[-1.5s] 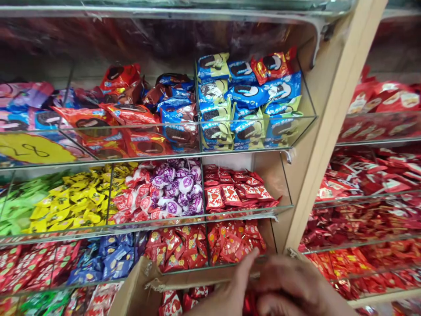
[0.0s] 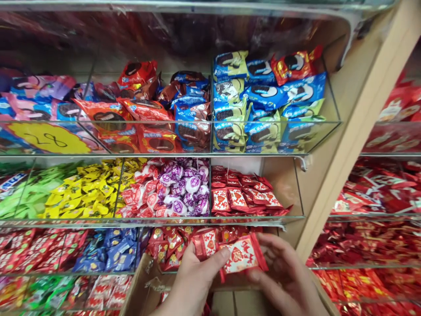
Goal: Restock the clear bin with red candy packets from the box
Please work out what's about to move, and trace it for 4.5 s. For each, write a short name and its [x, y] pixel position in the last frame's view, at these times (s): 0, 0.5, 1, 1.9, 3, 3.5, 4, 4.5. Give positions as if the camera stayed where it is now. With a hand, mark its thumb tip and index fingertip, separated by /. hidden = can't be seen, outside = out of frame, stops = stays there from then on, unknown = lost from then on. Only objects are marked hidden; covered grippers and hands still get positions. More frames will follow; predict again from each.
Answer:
red and white candy packet: [241, 255] [240, 243] [246, 248] [246, 254] [258, 175] hidden hidden hidden
red and white candy packet: [206, 244] [210, 254] [208, 252] [207, 251] [210, 254] [218, 265] [221, 264] [221, 263]
left hand: [231, 249]/[219, 234] [233, 258]/[216, 238] [236, 256]/[227, 243] [235, 254]/[228, 240] [235, 256]/[226, 256] [246, 273]/[231, 268] [246, 271]/[233, 268] [241, 275]/[235, 268]
right hand: [253, 274]/[252, 247] [246, 279]/[244, 265] [263, 285]/[247, 273] [267, 259]/[259, 239] [266, 180]/[264, 181] [249, 176]/[251, 175] [248, 174]/[250, 172] [256, 182]/[242, 181]

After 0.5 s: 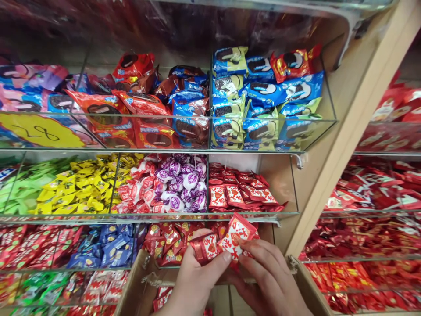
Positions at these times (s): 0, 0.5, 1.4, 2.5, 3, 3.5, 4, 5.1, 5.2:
red and white candy packet: [236, 238] [242, 242] [242, 248] [254, 172] hidden hidden hidden hidden hidden
red and white candy packet: [206, 248] [204, 246] [204, 245] [206, 249] [214, 259] [217, 258] [217, 257] [243, 266] [237, 280]
left hand: [229, 252]/[212, 234] [231, 250]/[223, 238] [230, 248]/[224, 235] [231, 250]/[222, 251] [241, 266]/[227, 262] [241, 265]/[228, 262] [237, 269]/[231, 262] [216, 239]/[230, 237] [214, 234]/[230, 238]
right hand: [241, 272]/[239, 258] [257, 277]/[242, 266] [262, 253]/[255, 233] [262, 177]/[261, 178] [246, 174]/[248, 173] [245, 171]/[247, 169] [252, 179]/[239, 178] [263, 272]/[249, 262] [262, 282]/[249, 271]

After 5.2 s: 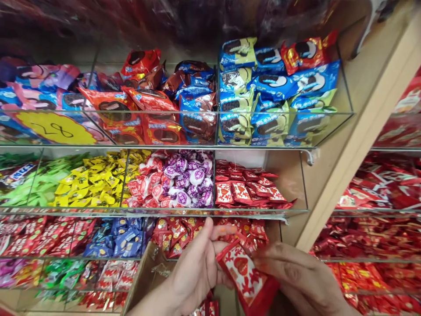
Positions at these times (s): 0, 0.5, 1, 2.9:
red and white candy packet: [245, 275] [242, 263] [264, 251] hidden
left hand: [221, 229]/[237, 234] [236, 246]/[226, 233] [234, 237]/[236, 231] [263, 165]/[257, 159]
right hand: [271, 278]/[258, 266] [253, 256]/[258, 274] [285, 267]/[267, 244] [215, 288]/[205, 277]

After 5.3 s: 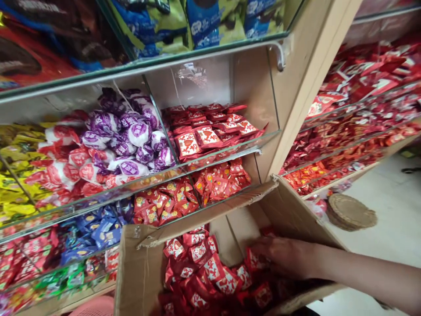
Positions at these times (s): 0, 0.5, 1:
red and white candy packet: [255, 258] [253, 258] [225, 223]
right hand: [272, 263]/[250, 249] [261, 261]/[258, 265] [239, 230]/[226, 198]

